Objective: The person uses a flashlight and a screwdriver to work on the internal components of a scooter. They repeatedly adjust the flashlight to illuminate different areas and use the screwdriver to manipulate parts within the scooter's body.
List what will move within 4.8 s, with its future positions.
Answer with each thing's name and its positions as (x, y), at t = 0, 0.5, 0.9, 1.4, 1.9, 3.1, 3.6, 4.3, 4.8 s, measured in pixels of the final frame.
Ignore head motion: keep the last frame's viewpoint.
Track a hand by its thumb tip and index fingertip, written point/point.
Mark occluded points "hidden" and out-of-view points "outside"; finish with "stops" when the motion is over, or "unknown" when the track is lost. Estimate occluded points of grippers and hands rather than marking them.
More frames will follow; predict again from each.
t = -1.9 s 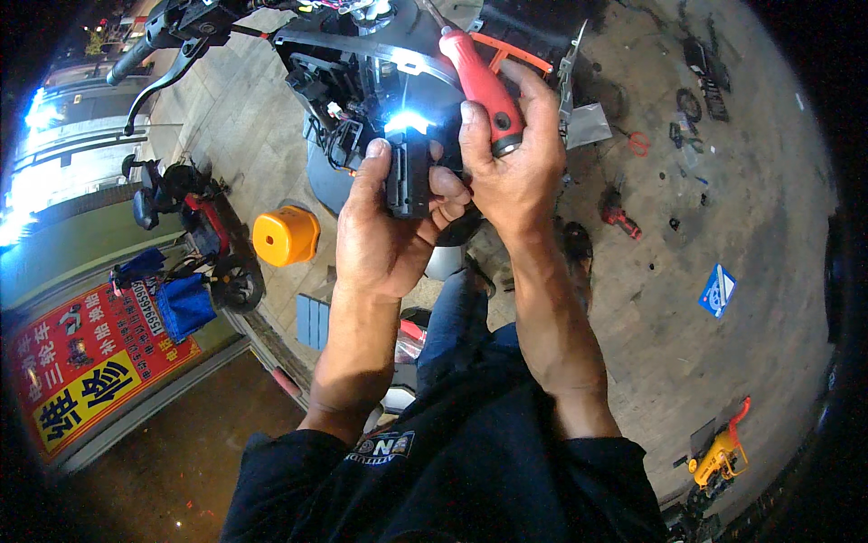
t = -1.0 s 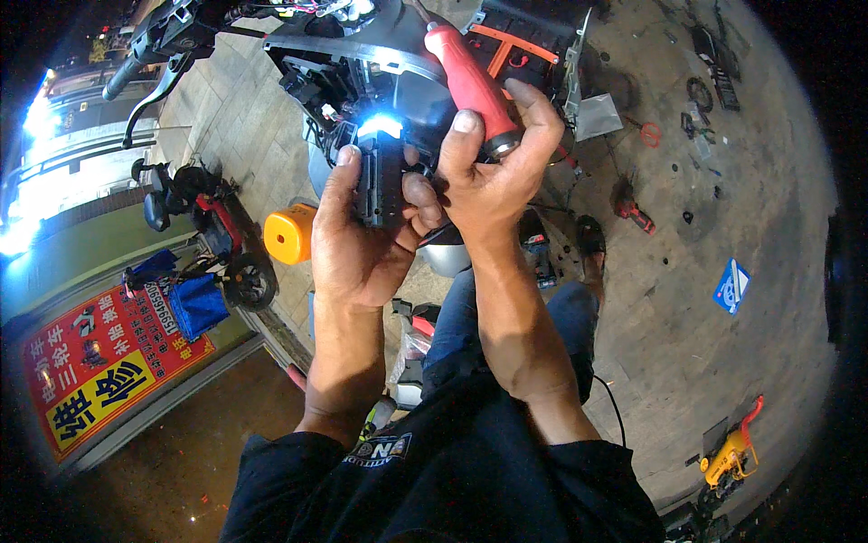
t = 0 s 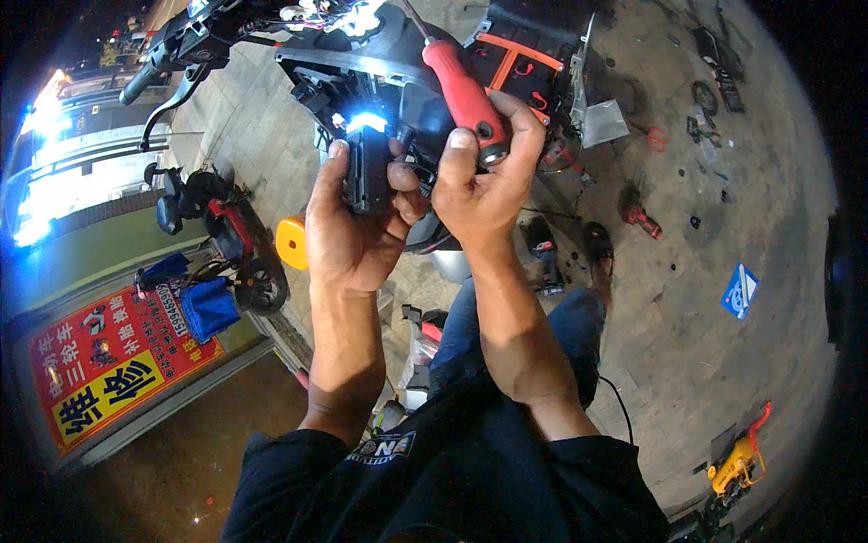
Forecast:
black flashlight: (366, 167) (373, 169) (373, 173) (370, 176) (371, 163) (382, 147) (381, 150) (368, 156) (368, 166)
left hand: (331, 147)/(384, 140) (339, 149)/(394, 145) (338, 153)/(391, 149) (332, 155)/(383, 147) (335, 142)/(389, 138) (348, 131)/(401, 122) (347, 132)/(396, 123) (333, 143)/(382, 129) (334, 151)/(385, 142)
right hand: (464, 130)/(497, 99) (477, 123)/(502, 96) (478, 118)/(499, 96) (469, 110)/(513, 82) (458, 126)/(514, 90) (481, 119)/(503, 96) (466, 122)/(503, 88) (468, 121)/(510, 89) (476, 119)/(516, 91)

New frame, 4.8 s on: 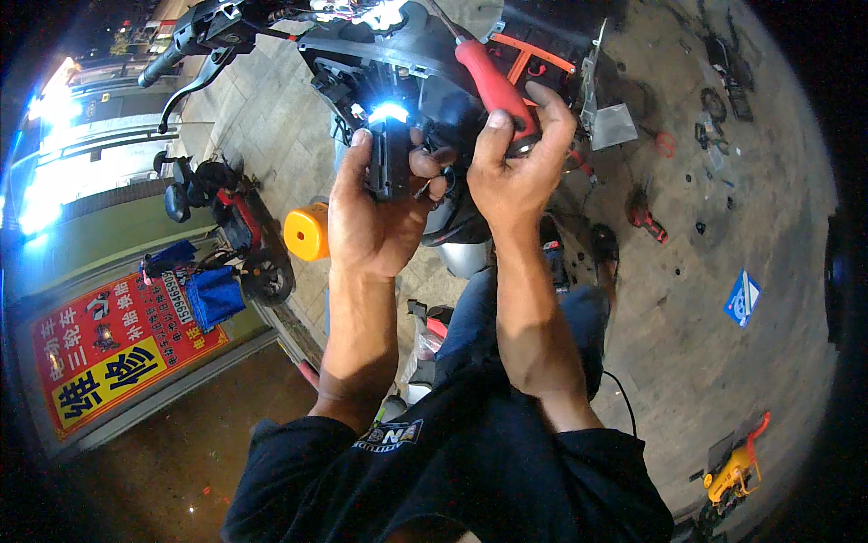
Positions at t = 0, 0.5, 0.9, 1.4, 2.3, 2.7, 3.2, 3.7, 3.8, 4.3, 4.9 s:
black flashlight: (389, 153) (401, 141) (446, 131) (407, 228) (456, 263) (561, 292) (565, 271) (610, 266) (615, 270) (569, 299) (546, 229)
red-handled screwdriver: (488, 77) (499, 80) (509, 175) (430, 275) (462, 309) (555, 320) (565, 273) (609, 276) (610, 303) (569, 336) (542, 294)
thin metal wrench: hidden hidden hidden (451, 2) (577, 131) (580, 197) (579, 222) hidden hidden hidden hidden
left hand: (358, 137)/(407, 131) (372, 125)/(419, 120) (393, 111)/(463, 104) (361, 205)/(428, 203) (427, 236)/(482, 250) (558, 274)/(571, 292) (561, 262)/(568, 271) (610, 260)/(614, 261) (611, 267)/(619, 266) (558, 288)/(590, 287) (517, 222)/(577, 214)
right hand: (494, 113)/(532, 89) (508, 109)/(540, 90) (507, 193)/(532, 158) (436, 4)/outside (562, 80)/(558, 83) (605, 229)/(602, 232) (586, 205)/(590, 205) (622, 184)/(618, 173) (643, 113)/(641, 95) outside outside

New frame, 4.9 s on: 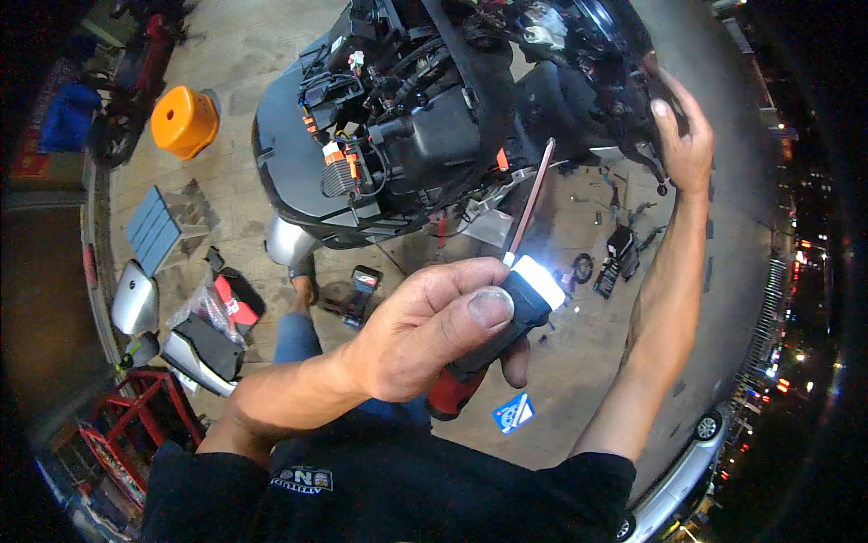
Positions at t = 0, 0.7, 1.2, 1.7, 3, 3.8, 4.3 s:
black flashlight: (505, 318) (470, 266) (490, 272) (487, 273) (557, 182) (555, 109) (563, 74)
red-handled screwdriver: (468, 367) (442, 309) (453, 317) (448, 318) (496, 244) (475, 161) (478, 115)
left hand: (496, 301)/(527, 319) (460, 242)/(497, 270) (486, 244)/(522, 276) (485, 244)/(519, 280) (569, 155)/(577, 194) (571, 82)/(554, 133) (571, 44)/(579, 101)
right hand: (651, 98)/(660, 70) (648, 105)/(665, 78) (647, 92)/(662, 69) (648, 91)/(660, 70) (507, 277)/(500, 223) (473, 175)/(480, 145) (476, 135)/(484, 110)

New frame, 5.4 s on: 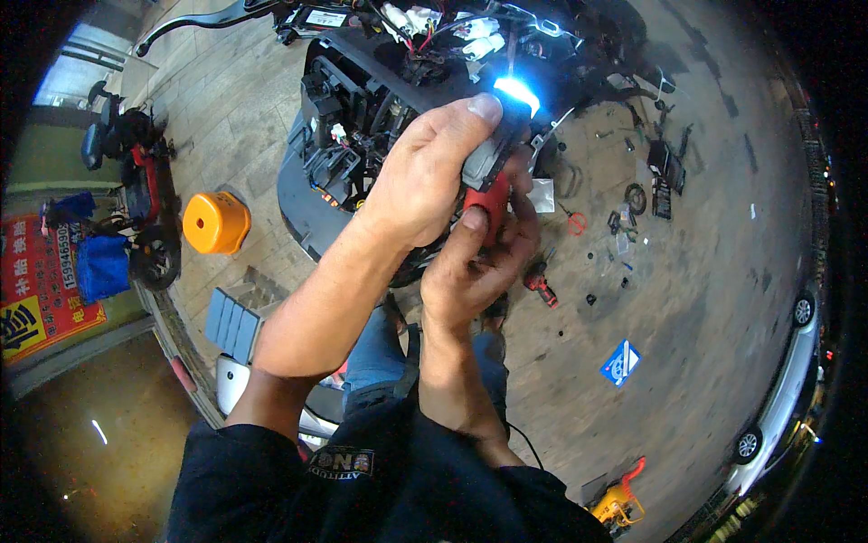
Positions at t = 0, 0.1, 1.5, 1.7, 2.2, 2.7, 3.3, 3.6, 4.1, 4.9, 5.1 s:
black flashlight: (498, 133) (494, 126) (408, 161) (403, 163) (385, 165) (395, 163) (534, 279) (497, 281) (478, 311) (473, 329) (425, 303)
red-handled screwdriver: (491, 190) (500, 189) (519, 156) (510, 158) (515, 154) (526, 188) (570, 367) (550, 339) (559, 347) (591, 296) (598, 278)
left hand: (484, 100)/(521, 139) (473, 91)/(519, 131) (392, 115)/(439, 153) (384, 117)/(436, 157) (366, 117)/(419, 159) (376, 121)/(423, 156) (536, 264)/(546, 274) (497, 273)/(499, 285) (483, 302)/(479, 314) (472, 313)/(471, 321) (413, 294)/(430, 302)
right hand: (487, 216)/(519, 188) (509, 230)/(522, 194) (513, 201)/(559, 199) (508, 198)/(548, 202) (501, 185)/(548, 193) (512, 235)/(558, 242) (577, 408)/(594, 393) (564, 354)/(567, 350) (572, 352)/(571, 354) (618, 310)/(607, 288) (643, 308)/(632, 266)

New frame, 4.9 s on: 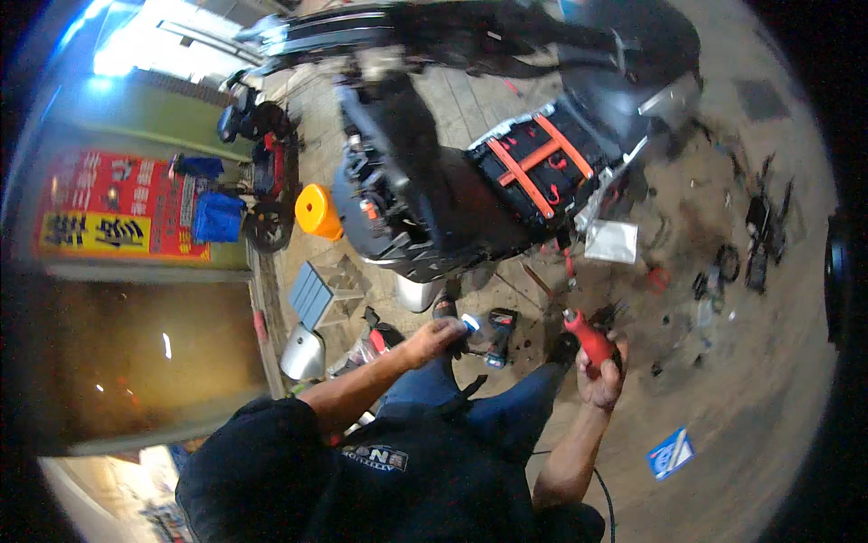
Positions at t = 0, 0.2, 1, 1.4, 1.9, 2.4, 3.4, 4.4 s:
black flashlight: (458, 335) (376, 275) (333, 142) (338, 135) (337, 135) (336, 128) (334, 138) (331, 144)
red-handled screwdriver: (585, 334) (532, 287) (351, 156) (356, 157) (363, 155) (353, 152) (366, 155) (366, 160)
left hand: (458, 318)/(462, 329) (364, 263)/(383, 277) (326, 128)/(345, 133) (333, 118)/(353, 127) (333, 120)/(347, 127) (331, 114)/(347, 124) (333, 120)/(345, 130) (330, 130)/(345, 130)
right hand: (611, 359)/(611, 332) (579, 335)/(585, 283) (338, 191)/(368, 183) (341, 192)/(377, 186) (346, 191)/(385, 184) (337, 181)/(368, 176) (346, 194)/(391, 186) (351, 195)/(381, 189)

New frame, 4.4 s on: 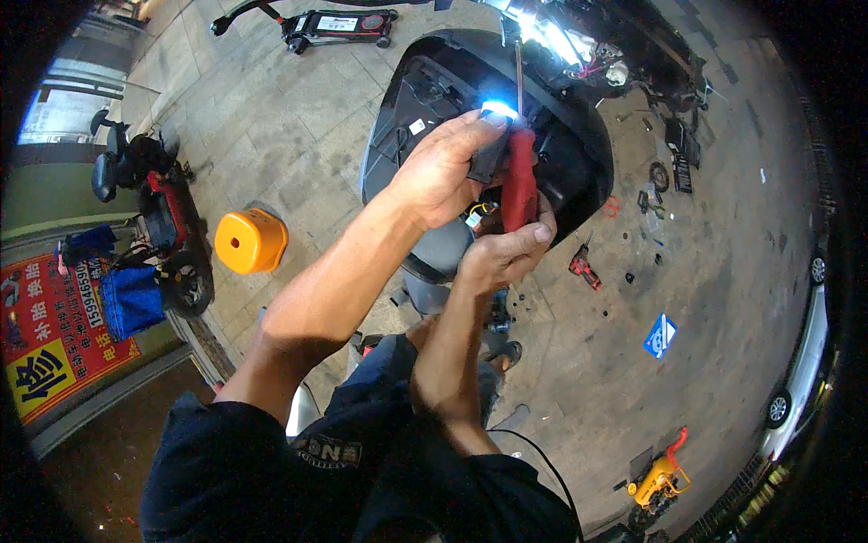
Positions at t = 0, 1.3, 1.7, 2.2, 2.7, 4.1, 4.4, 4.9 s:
black flashlight: (491, 143) (481, 163) (504, 168) (514, 157) (493, 129) (468, 117) (550, 259) (527, 278)
red-handled screwdriver: (521, 164) (496, 181) (515, 191) (529, 183) (522, 155) (535, 225) (588, 347) (585, 315)
left hand: (501, 123)/(520, 125) (478, 138)/(510, 145) (501, 142)/(529, 156) (514, 130)/(539, 141) (501, 126)/(521, 114) (463, 87)/(498, 94) (553, 240)/(569, 244) (537, 272)/(528, 276)
right hand: (536, 216)/(538, 199) (534, 66)/(526, 70) (568, 188)/(541, 187) (544, 208)/(529, 193) (543, 208)/(521, 181) (579, 274)/(539, 255) (624, 370)/(602, 354) (599, 325)/(587, 324)

